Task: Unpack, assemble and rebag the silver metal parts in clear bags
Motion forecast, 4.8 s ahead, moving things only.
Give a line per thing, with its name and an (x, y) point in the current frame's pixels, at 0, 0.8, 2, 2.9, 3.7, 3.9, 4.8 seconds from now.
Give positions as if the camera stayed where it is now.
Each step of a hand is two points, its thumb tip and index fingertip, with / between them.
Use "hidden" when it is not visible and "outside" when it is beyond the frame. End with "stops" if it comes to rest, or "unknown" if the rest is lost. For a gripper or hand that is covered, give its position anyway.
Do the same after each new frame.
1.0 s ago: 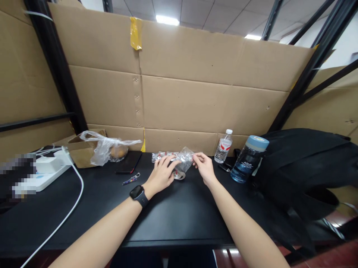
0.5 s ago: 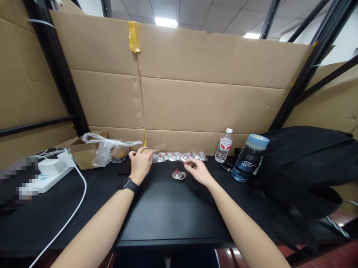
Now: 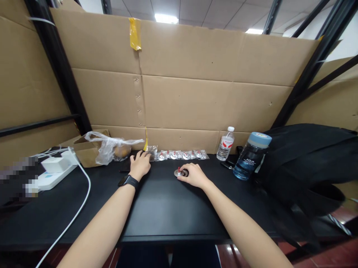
clear plastic bag: (162, 156) (162, 156) (162, 156) (162, 156) (162, 156) (167, 156) (169, 161)
silver metal disc: (182, 173) (184, 165) (196, 171) hidden hidden hidden hidden
silver metal disc: (178, 173) (178, 173) (183, 176) (197, 168) (199, 169) (199, 169) (197, 171)
small red piece: (179, 169) (179, 164) hidden hidden (172, 175) stops
small red piece: hidden hidden (182, 176) (173, 174) (172, 179) stops
left hand: (148, 161)/(153, 156) (178, 166)/(180, 165) (183, 175)/(181, 179) (169, 171)/(170, 172) (166, 165)/(167, 159) (166, 166)/(167, 159) (165, 161)/(167, 161)
right hand: (178, 178)/(180, 172) (178, 171)/(180, 162) (190, 179)/(188, 170) (194, 174)/(194, 166) (195, 174)/(194, 170) (195, 174)/(194, 171) (193, 170)/(192, 166)

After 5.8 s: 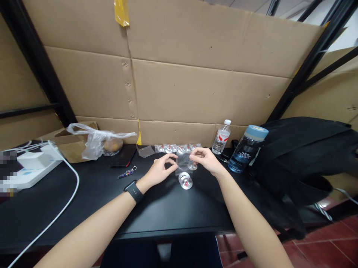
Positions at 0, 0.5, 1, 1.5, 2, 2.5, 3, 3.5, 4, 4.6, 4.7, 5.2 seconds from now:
clear plastic bag: (185, 164) (179, 158) (150, 141) (144, 151) (145, 145) stops
silver metal disc: (184, 178) (184, 178) (184, 178) (184, 178) (184, 178) (185, 179) (182, 164) (187, 159) (188, 160) (193, 165) (193, 165) hidden
silver metal disc: (187, 183) (187, 183) (187, 183) (187, 183) (187, 183) (187, 183) (187, 183) (187, 183) (187, 183) (187, 179) (187, 178) (179, 174)
small red piece: (186, 183) (186, 183) (186, 183) (186, 183) (186, 183) (186, 183) (186, 183) (186, 183) (186, 183) (188, 180) (188, 180) (182, 173)
left hand: (178, 165)/(178, 159) (178, 169)/(178, 155) (145, 146)/(149, 147) (134, 154)/(140, 154) (147, 154)/(147, 151) (158, 154)/(161, 154) (177, 166)/(177, 163) (174, 166)/(176, 164) (172, 164)/(172, 166) (182, 178)/(185, 179) (184, 180)/(186, 182) (179, 173)/(180, 174)
right hand: (191, 157)/(192, 158) (184, 159)/(187, 154) (185, 155)/(185, 152) (184, 157)/(184, 154) (183, 165)/(182, 162) (189, 193)/(180, 182) (178, 172)/(176, 160) (186, 167)/(182, 159) (186, 169)/(182, 160) (193, 170)/(190, 165) (193, 169)/(189, 162) (184, 182)/(178, 167)

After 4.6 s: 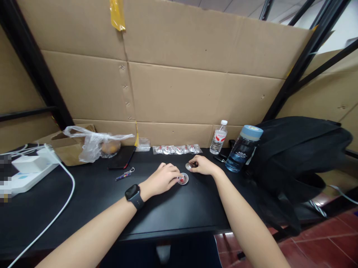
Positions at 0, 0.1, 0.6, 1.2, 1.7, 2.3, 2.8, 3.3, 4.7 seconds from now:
clear plastic bag: (158, 150) (158, 150) (158, 150) (158, 150) (158, 150) (157, 150) (152, 154) (169, 159) (187, 168)
silver metal disc: (183, 179) (183, 178) (175, 174) (172, 161) (191, 164) (192, 165) stops
small red piece: (182, 179) (183, 180) (176, 172) (168, 163) (166, 169) hidden hidden hidden hidden
left hand: (179, 179)/(183, 180) (182, 180)/(183, 182) (177, 174)/(177, 174) (172, 163)/(172, 160) (168, 170)/(169, 169) (159, 158)/(159, 150) (153, 159)/(152, 155) (166, 156)/(168, 157) (181, 173)/(182, 162)
right hand: (190, 171)/(188, 165) (190, 170)/(187, 162) (181, 182)/(175, 167) (172, 169)/(171, 154) (191, 172)/(190, 164) (190, 170)/(188, 164) (189, 170)/(188, 164) (182, 163)/(181, 156) (191, 159)/(192, 162)

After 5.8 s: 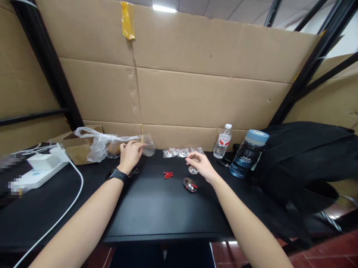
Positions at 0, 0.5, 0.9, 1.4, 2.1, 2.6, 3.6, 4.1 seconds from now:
clear plastic bag: (147, 143) (149, 150) (150, 147) stops
silver metal disc: (190, 184) (190, 184) (191, 183) (186, 163) (194, 166) (195, 169) hidden hidden
silver metal disc: (191, 188) (191, 188) (191, 188) (191, 188) (191, 188) (191, 188) (176, 164) (194, 165)
small red piece: (194, 186) (194, 186) (193, 185) (183, 166) (171, 169) (171, 174) hidden hidden
small red piece: hidden hidden hidden (185, 187) (185, 187) (185, 187) (178, 164) (169, 168)
left hand: (144, 147)/(147, 147) (146, 157)/(149, 153) (150, 155)/(151, 151) (177, 167)/(178, 164) (168, 169)/(172, 168) (169, 173)/(170, 175) (176, 168)/(172, 164) (167, 168)/(169, 168)
right hand: (187, 160)/(187, 159) (192, 164)/(190, 162) (195, 197)/(184, 180) (183, 171)/(182, 159) (192, 171)/(192, 164) (195, 176)/(191, 168) (176, 172)/(180, 163) (193, 169)/(191, 162)

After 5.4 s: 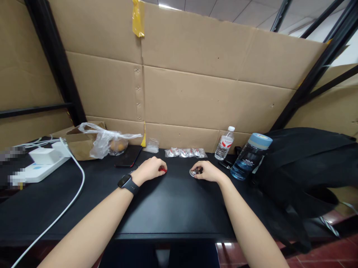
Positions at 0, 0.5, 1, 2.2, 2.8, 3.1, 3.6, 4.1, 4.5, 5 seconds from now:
clear plastic bag: (170, 153) (170, 153) (168, 152) (185, 171) (183, 162) (184, 158) (153, 142) (153, 145) stops
left hand: (164, 172)/(166, 172) (162, 173)/(165, 172) (164, 169)/(166, 167) (179, 168)/(176, 165) (176, 162)/(174, 155) (180, 171)/(185, 170) (150, 146)/(154, 146) (145, 154)/(154, 147) (144, 155)/(154, 151) (149, 151)/(156, 147)
right hand: (196, 177)/(191, 172) (187, 169)/(183, 160) (172, 155)/(169, 154) (189, 160)/(187, 157) (188, 160)/(188, 150) (184, 163)/(185, 153) (188, 158)/(187, 151) (190, 203)/(181, 180) (191, 199)/(182, 179) (189, 200)/(183, 180)

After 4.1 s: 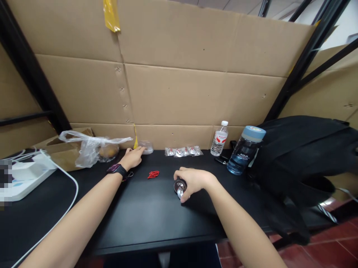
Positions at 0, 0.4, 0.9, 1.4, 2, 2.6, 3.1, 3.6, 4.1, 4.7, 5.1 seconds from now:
silver metal disc: (180, 186) (179, 187) (178, 187) (171, 166) (185, 167) (191, 172) (189, 174) (189, 174) (189, 174) (189, 174) hidden
silver metal disc: (182, 194) (182, 194) (182, 194) (182, 194) (182, 194) (178, 188) (173, 181) (173, 180) (174, 177) (180, 162) (191, 169)
small red piece: hidden hidden hidden (174, 168) (156, 171) hidden hidden hidden hidden hidden hidden
small red piece: (181, 202) (181, 202) (181, 202) (181, 202) (181, 202) hidden hidden hidden (163, 187) (147, 175) (141, 180)
left hand: (138, 157)/(147, 149) (138, 159)/(148, 153) (141, 153)/(149, 149) (168, 167)/(169, 165) (155, 169)/(156, 170) (180, 190)/(181, 192) (175, 182)/(173, 184) (173, 180)/(173, 182) (171, 179)/(172, 180) (165, 166)/(168, 165) (155, 172)/(156, 173)
right hand: (185, 205)/(176, 182) (187, 200)/(176, 180) (184, 202)/(178, 181) (167, 176)/(168, 161) (187, 175)/(183, 166) (192, 179)/(188, 168) (184, 177)/(180, 168) (175, 188)/(169, 176) (174, 186)/(173, 180) (176, 174)/(175, 160) (192, 179)/(189, 168)

